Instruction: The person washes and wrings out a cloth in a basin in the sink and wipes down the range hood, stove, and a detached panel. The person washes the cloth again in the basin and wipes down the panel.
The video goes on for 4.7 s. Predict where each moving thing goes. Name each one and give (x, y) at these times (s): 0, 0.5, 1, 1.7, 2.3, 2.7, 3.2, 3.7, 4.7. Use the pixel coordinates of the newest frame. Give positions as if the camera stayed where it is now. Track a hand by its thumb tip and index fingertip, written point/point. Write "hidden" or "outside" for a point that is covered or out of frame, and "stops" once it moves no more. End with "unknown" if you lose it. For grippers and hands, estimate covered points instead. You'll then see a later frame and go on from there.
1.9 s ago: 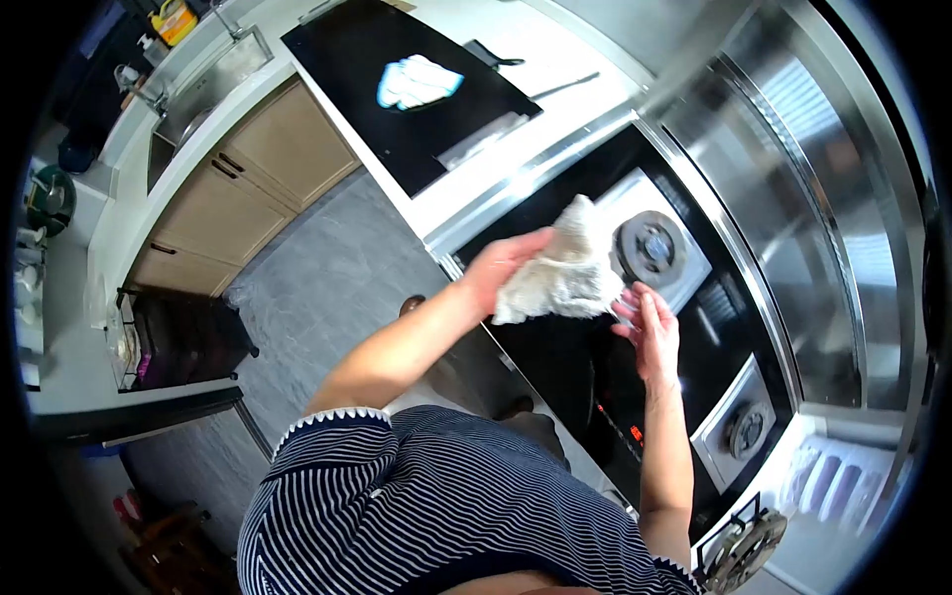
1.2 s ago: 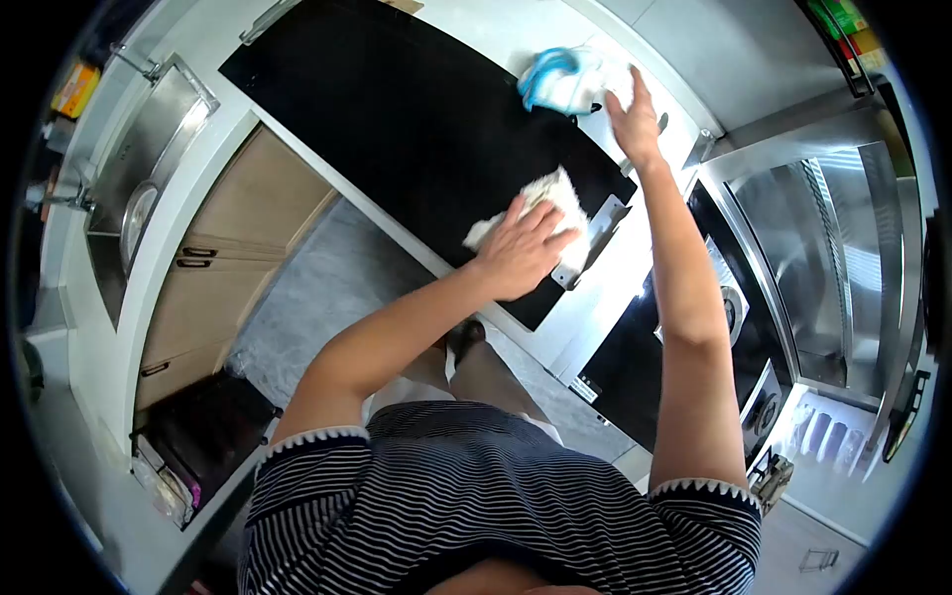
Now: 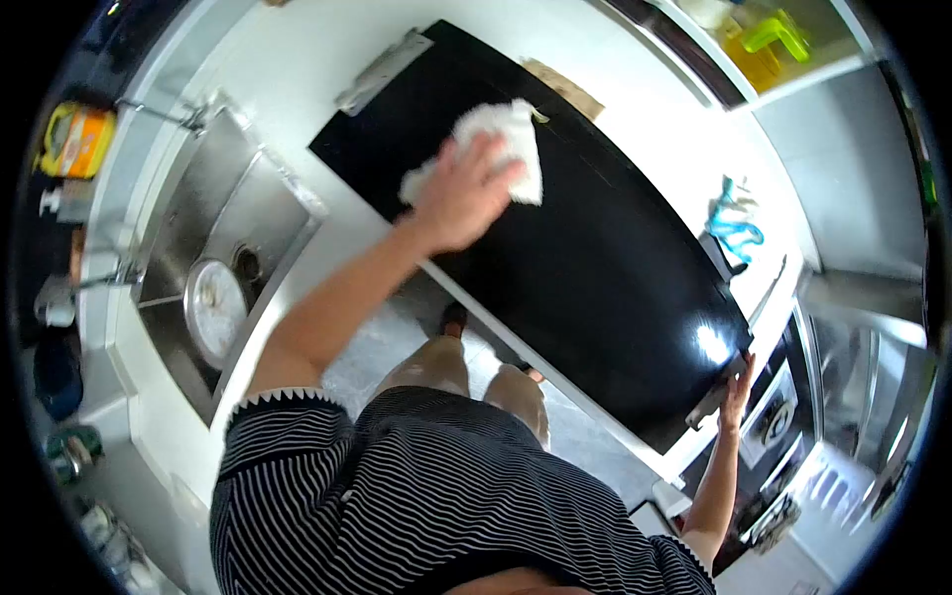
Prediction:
white cleaning cloth: (491, 152) (635, 207) (643, 382) (659, 269) (669, 239) (711, 351) (546, 347) (177, 248) (51, 175)
black range hood panel: (550, 238) (559, 253) (570, 256) (560, 249) (569, 252) (570, 246) (570, 209) stops
left hand: (493, 183)/(502, 155) (652, 251)/(663, 215) (614, 404)/(642, 392) (653, 305)/(670, 280) (673, 279)/(687, 251) (710, 346)/(712, 343) (533, 340)/(562, 304) (148, 270)/(158, 238) unknown
right hand: (732, 374)/(753, 354) (732, 375)/(751, 354) (734, 374)/(755, 354) (733, 376)/(752, 355) (737, 379)/(755, 355) (735, 377)/(753, 356) (743, 358)/(760, 341) (215, 226)/(220, 215) unknown

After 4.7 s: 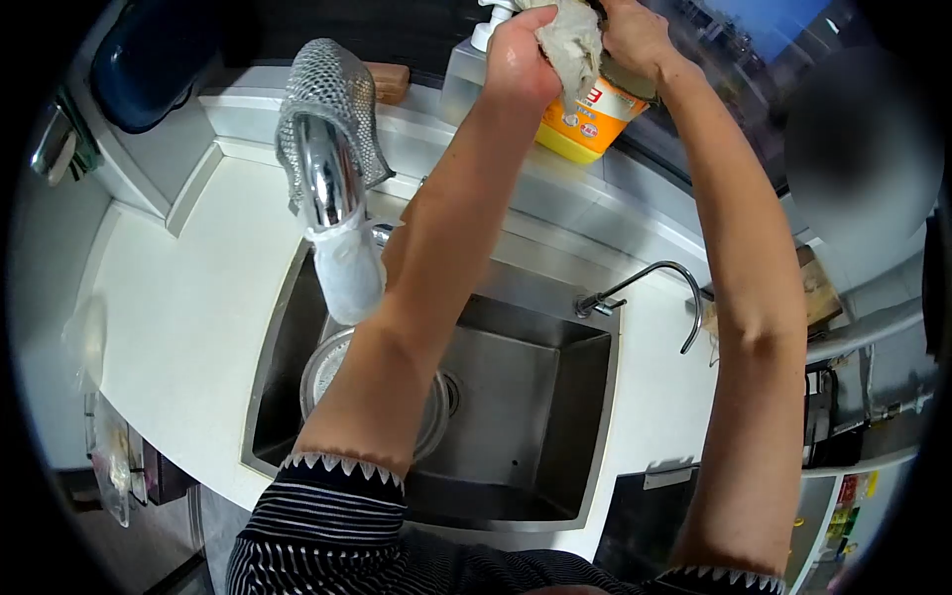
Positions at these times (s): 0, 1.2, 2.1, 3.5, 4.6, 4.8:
white cleaning cloth: (570, 42) (652, 541) (669, 496) outside (702, 485) (709, 499)
black range hood panel: (647, 528) (647, 528) (652, 577) (575, 566) (621, 566) (604, 572)
left hand: (550, 6)/outside (664, 534)/(686, 520) (660, 465)/(662, 459) (659, 449)/(658, 444) (705, 478)/(704, 475) (702, 479)/(703, 477)
right hand: (588, 37)/outside (655, 553)/(666, 545) (664, 485)/(680, 477) outside (716, 480)/(712, 475) (724, 494)/(715, 492)

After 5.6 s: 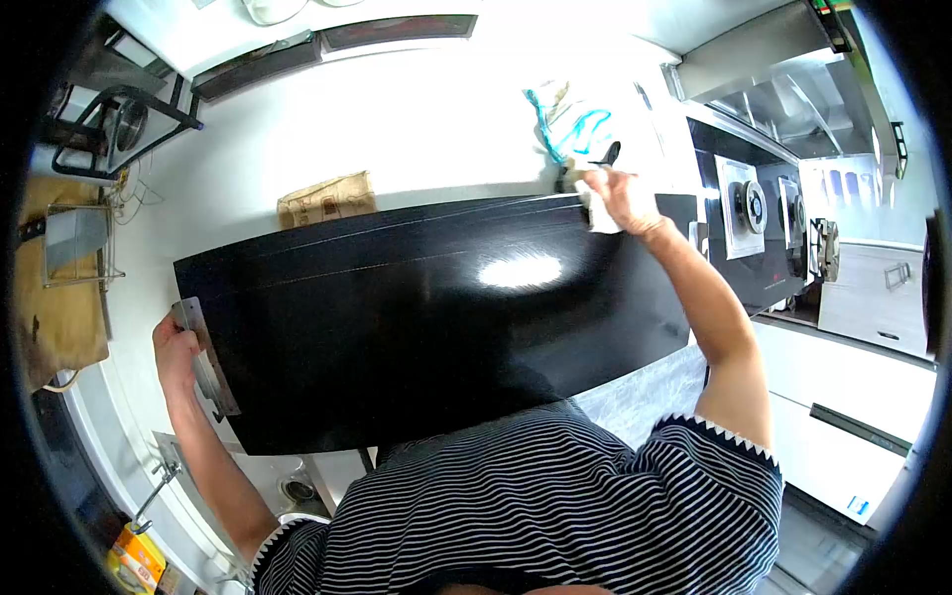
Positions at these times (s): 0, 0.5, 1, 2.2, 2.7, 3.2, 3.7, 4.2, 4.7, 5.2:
white cleaning cloth: (599, 204) (655, 164) (657, 210) (667, 299) (592, 333) (359, 381) (269, 491) (315, 537) (323, 551) (329, 535)
black range hood panel: (439, 320) (457, 302) (457, 294) (462, 275) (448, 286) (411, 360) (291, 550) stops
left hand: (196, 342)/(196, 314) (198, 327)/(199, 297) (207, 304)/(213, 283) (184, 275)/(182, 273) (200, 281)/(197, 271) (219, 343)/(216, 322) (264, 524)/(251, 503) (319, 545)/(312, 542) (310, 543)/(312, 527) (316, 546)/(323, 540)
right hand: (583, 175)/(591, 179) (667, 141)/(677, 163) (619, 207)/(626, 187) (647, 311)/(664, 279) (580, 356)/(589, 320) (352, 414)/(330, 384) (253, 487)/(248, 485) (311, 532)/(295, 525) (332, 572)/(324, 560) (301, 514)/(292, 503)

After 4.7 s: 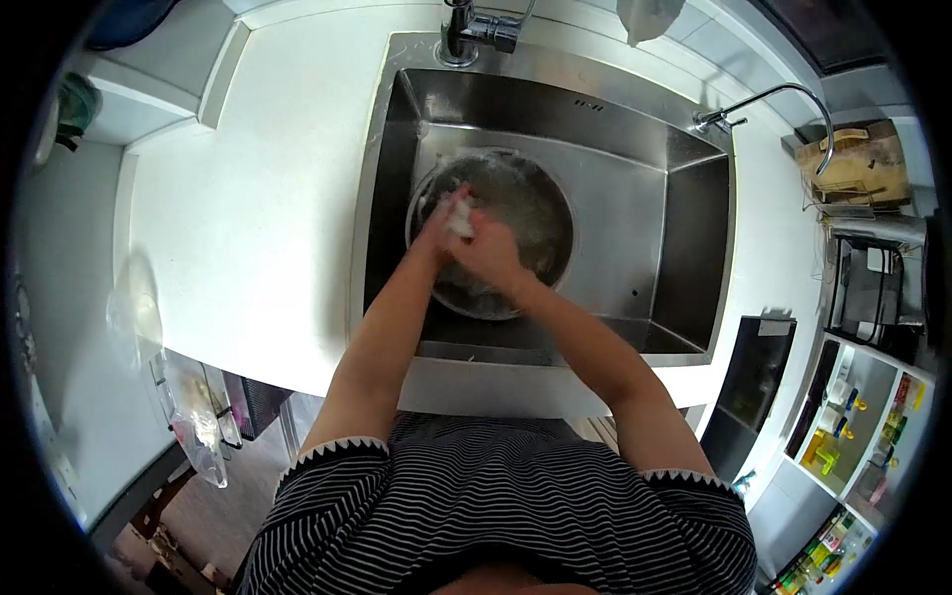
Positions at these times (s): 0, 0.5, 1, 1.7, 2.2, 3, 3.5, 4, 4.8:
white cleaning cloth: (463, 219) (465, 229) (446, 230) (493, 236) (482, 229) (485, 216) (450, 223) (490, 241) (532, 229)
left hand: (465, 191)/(479, 202) (472, 209)/(459, 213) (465, 199)/(480, 207) (480, 222)/(467, 226) (468, 196)/(461, 206) (465, 210)/(455, 198) (458, 209)/(474, 204) (473, 244)/(462, 227) (513, 202)/(546, 212)
right hand: (448, 236)/(463, 223) (515, 205)/(528, 194) (435, 241)/(445, 233) (512, 225)/(517, 215) (500, 203)/(509, 197) (507, 197)/(519, 197) (441, 233)/(450, 231) (516, 236)/(525, 235) (548, 198)/(531, 198)

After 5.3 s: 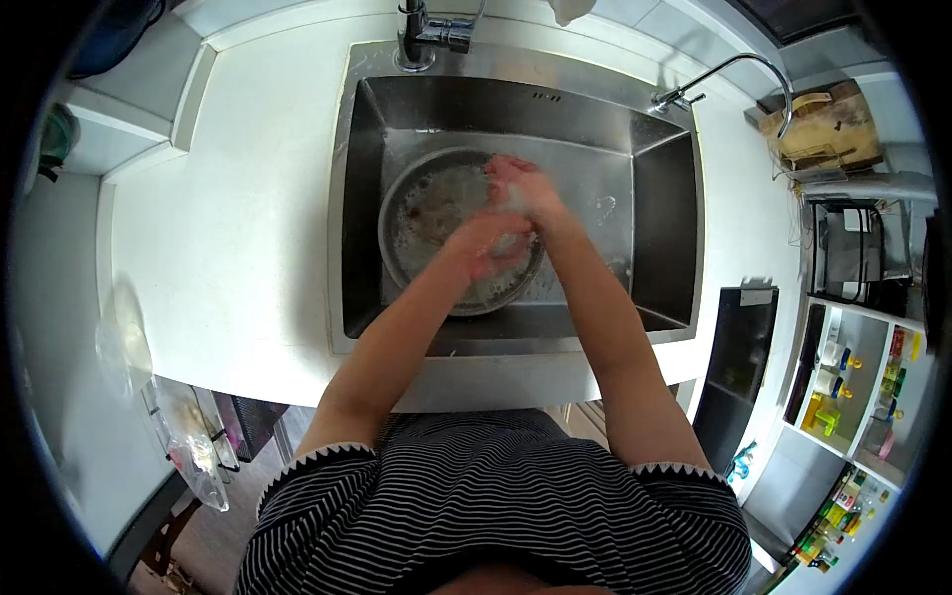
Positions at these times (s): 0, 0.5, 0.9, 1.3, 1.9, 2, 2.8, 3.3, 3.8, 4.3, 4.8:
white cleaning cloth: (510, 216) (519, 219) (535, 237) (520, 212) (659, 253) (685, 267) (757, 332) (756, 375) (754, 334) (738, 333) (763, 349)
black range hood panel: (735, 375) (735, 375) (735, 375) (735, 375) (735, 375) (735, 375) (735, 375) (735, 375) (773, 395) (764, 403) (746, 407)
left hand: (523, 214)/(526, 218) (528, 214)/(532, 236) (552, 236)/(539, 246) (516, 234)/(503, 208) (663, 200)/(655, 211) (694, 221)/(685, 226) (767, 328)/(768, 321) (748, 357)/(756, 347) (743, 287)/(744, 287) stops
right hand: (497, 161)/(485, 168) (549, 140)/(530, 144) (532, 156)/(525, 166) (537, 172)/(528, 181) (674, 280)/(675, 253) (715, 296)/(703, 273) (775, 337)/(777, 328) (782, 372)/(786, 364) (748, 317)/(760, 307) (715, 336)/(736, 317) (764, 326)/(774, 325)

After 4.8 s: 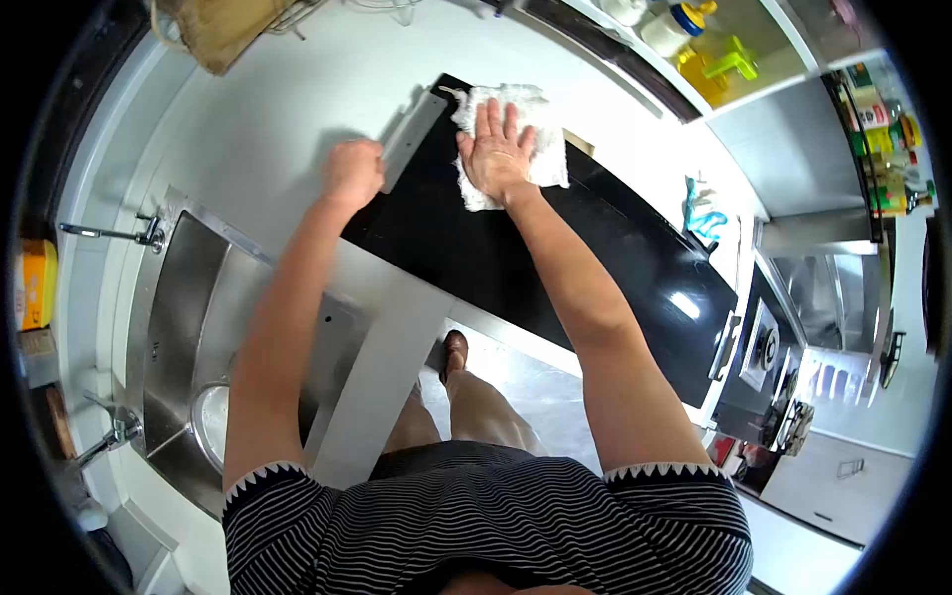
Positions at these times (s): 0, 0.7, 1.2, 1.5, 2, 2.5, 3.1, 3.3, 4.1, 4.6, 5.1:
white cleaning cloth: (509, 146) (400, 225) (479, 225) (608, 242) (632, 289) (680, 372) (696, 371) (702, 369) (716, 324) (707, 314) (684, 292)
black range hood panel: (558, 245) (556, 244) (572, 245) (571, 265) (572, 272) (560, 271) (566, 274) (563, 268) (589, 282) (574, 271) (557, 279)
left hand: (374, 162)/(374, 162) (370, 158)/(377, 155) (373, 166)/(374, 158) (373, 155)/(365, 160) (366, 154)/(360, 159) (353, 144)/(345, 149) (357, 147)/(351, 151) (345, 142)/(335, 145) (722, 350)/(732, 328) (710, 338)/(721, 314) (686, 310)/(696, 296)
right hand: (463, 138)/(486, 106) (348, 269)/(349, 217) (423, 266)/(425, 216) (585, 243)/(600, 209) (579, 292)/(619, 260) (652, 348)/(685, 343) (687, 369)/(704, 351) (710, 362)/(711, 352) (722, 360)/(723, 358) stops

